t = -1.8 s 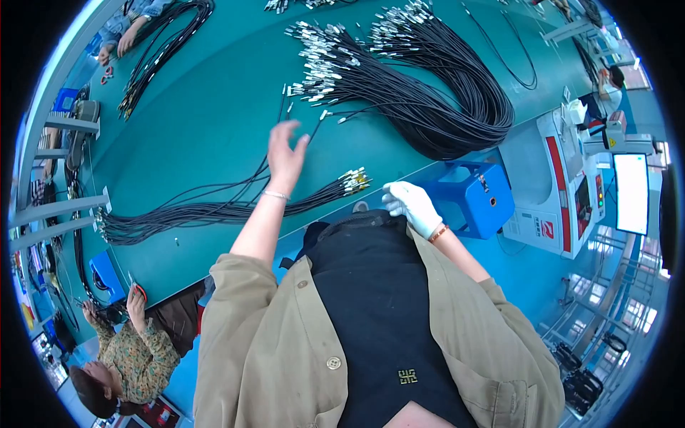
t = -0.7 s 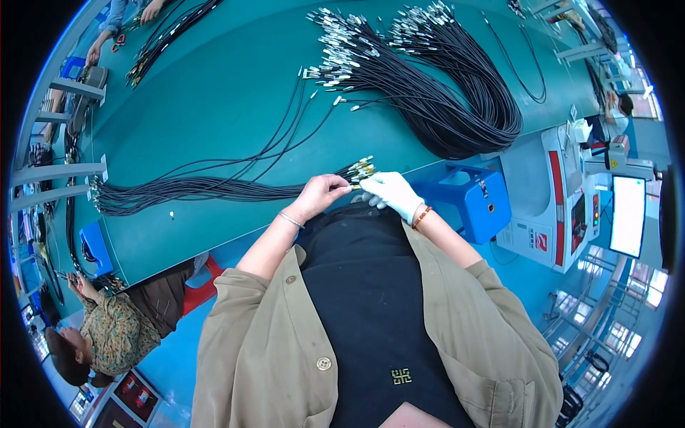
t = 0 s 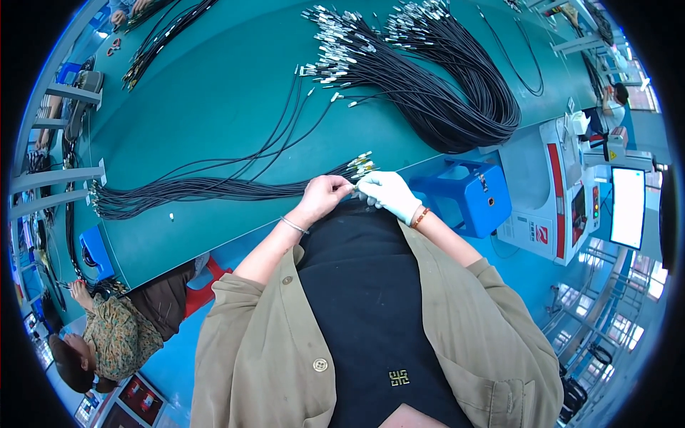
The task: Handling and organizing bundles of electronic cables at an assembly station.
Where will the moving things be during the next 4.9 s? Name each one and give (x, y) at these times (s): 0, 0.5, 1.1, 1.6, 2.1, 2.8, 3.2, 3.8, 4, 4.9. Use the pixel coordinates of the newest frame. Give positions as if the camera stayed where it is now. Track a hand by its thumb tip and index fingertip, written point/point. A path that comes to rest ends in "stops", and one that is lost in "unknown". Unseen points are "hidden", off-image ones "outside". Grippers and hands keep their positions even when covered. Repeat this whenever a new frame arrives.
left hand: (349, 188)/(349, 190) (349, 188)/(351, 190) (319, 121)/(314, 111) (361, 167)/(359, 163) (361, 181)/(362, 187) (361, 184)/(360, 191) (312, 114)/(299, 100) (351, 183)/(349, 181) (354, 184)/(352, 181) (358, 189)/(355, 192)
right hand: (362, 186)/(361, 192) (363, 185)/(359, 192) (399, 174)/(390, 178) (391, 172)/(386, 175) (374, 176)/(372, 183) (372, 177)/(368, 185) (388, 161)/(380, 163) (391, 172)/(384, 174) (376, 176)/(373, 177) (370, 187)/(369, 193)

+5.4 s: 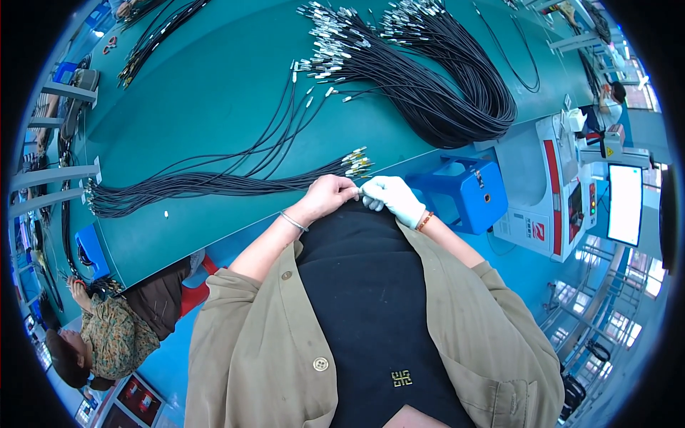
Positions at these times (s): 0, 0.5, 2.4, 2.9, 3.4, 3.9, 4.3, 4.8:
long bundle of black cables: (223, 184) (223, 189) (176, 190) (183, 205) (182, 201) (213, 187) (216, 186) (219, 186)
left hand: (355, 193)/(354, 198) (335, 159)/(332, 155) (361, 152)/(358, 149) (355, 149)/(351, 143) (357, 163)/(356, 160) (351, 173)/(352, 173) (350, 173)/(351, 177) (351, 178)/(353, 185)
right hand: (365, 186)/(364, 195) (383, 160)/(374, 163) (371, 140)/(370, 136) (372, 137)/(370, 134) (359, 152)/(360, 155) (364, 159)/(363, 166) (361, 164)/(360, 171) (359, 168)/(359, 179)

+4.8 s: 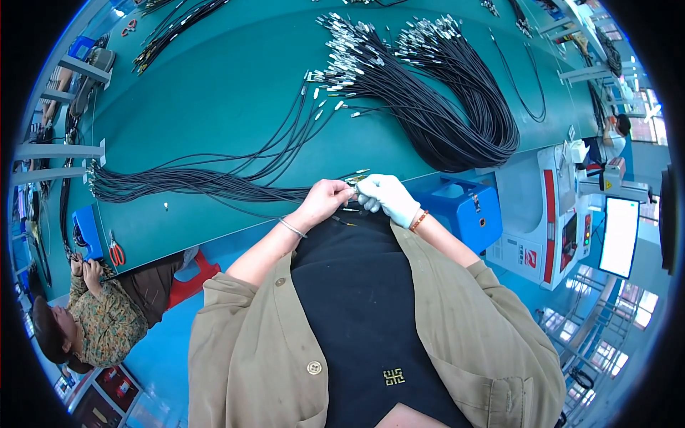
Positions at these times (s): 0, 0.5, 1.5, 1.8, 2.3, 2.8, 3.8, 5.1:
long bundle of black cables: (223, 185) (222, 183) (222, 182) (222, 184) (222, 185) (218, 185) (217, 184) (208, 183)
left hand: (351, 192)/(352, 198) (343, 165)/(343, 167) (344, 188)/(341, 189) (355, 188)/(352, 189) (355, 192)/(353, 194) (348, 183)/(351, 191) (350, 185)/(351, 193) (291, 128)/(282, 129)
right hand: (361, 184)/(359, 193) (368, 165)/(359, 171) (371, 174)/(368, 179) (367, 176)/(366, 181) (366, 179)/(363, 185) (362, 171)/(357, 177) (366, 177)/(362, 184) (372, 169)/(370, 164)

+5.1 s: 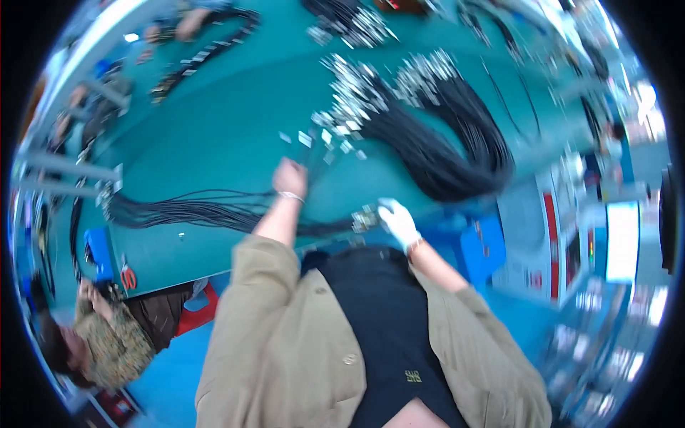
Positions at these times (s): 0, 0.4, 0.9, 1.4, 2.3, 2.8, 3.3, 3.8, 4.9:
long bundle of black cables: (230, 216) (226, 208) (219, 190) (226, 175) (227, 185) (218, 192) (221, 192) (219, 193) (223, 206)
left hand: (309, 171)/(301, 172) (334, 198)/(324, 182) (254, 224)/(237, 217) (257, 224)/(242, 216) (252, 228)/(240, 219) stops
right hand: (382, 212)/(381, 207) (379, 208)/(382, 203) (387, 201)/(390, 199) (395, 198)/(396, 193) (390, 203)/(391, 199) (386, 205)/(386, 199) (389, 203)/(390, 200) (388, 203)/(389, 200) (388, 214)/(388, 209)

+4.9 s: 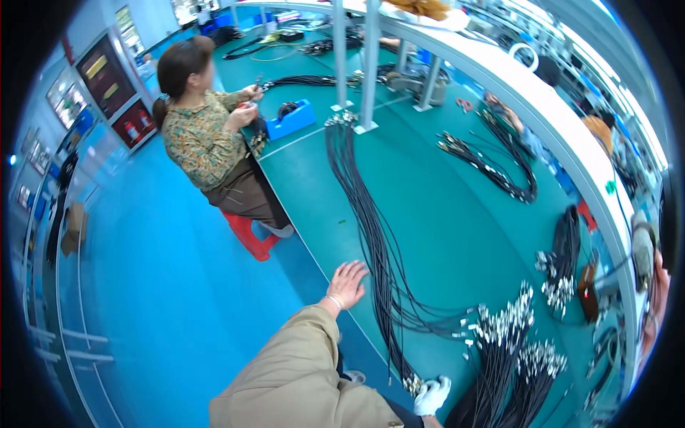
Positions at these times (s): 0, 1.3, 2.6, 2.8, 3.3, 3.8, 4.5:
long bundle of black cables: (375, 241) (388, 276) (387, 280) (390, 280) (380, 270) (383, 271) (385, 274)
left hand: (361, 284)/(366, 269) (417, 371)/(412, 372) (419, 376)/(413, 377) (427, 362)/(426, 358) (433, 349)/(442, 344) (417, 370)/(416, 367) (421, 369)/(415, 372)
right hand: (425, 386)/(430, 384) (430, 376)/(422, 374) (427, 378)/(420, 379) (444, 373)/(437, 370) (418, 376)/(425, 372) (424, 378)/(426, 376) (428, 375)/(425, 374)

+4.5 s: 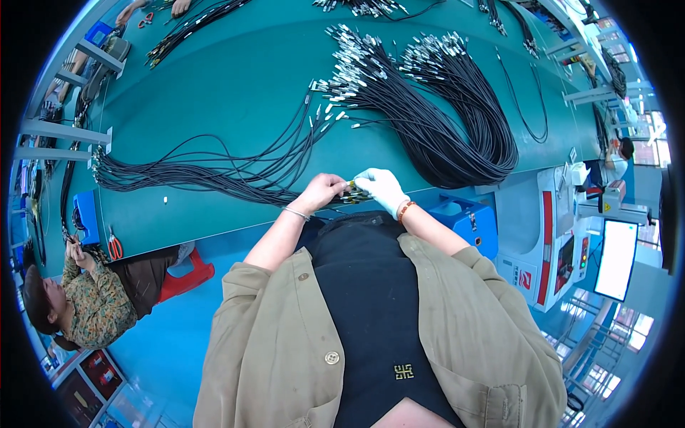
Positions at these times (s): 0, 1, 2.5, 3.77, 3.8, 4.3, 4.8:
long bundle of black cables: (223, 182) (222, 183) (224, 183) (221, 183) (221, 185) (225, 177) (198, 178)
left hand: (345, 184)/(348, 189) (348, 186)/(351, 191) (341, 206)/(338, 204) (341, 198)/(340, 201) (341, 198)/(339, 201) (338, 145)/(337, 131) (357, 186)/(352, 183)
right hand: (357, 180)/(356, 180) (357, 185)/(356, 187) (367, 200)/(367, 199) (350, 191)/(348, 196) (350, 191)/(348, 196) (365, 184)/(362, 184) (364, 183)/(363, 176)

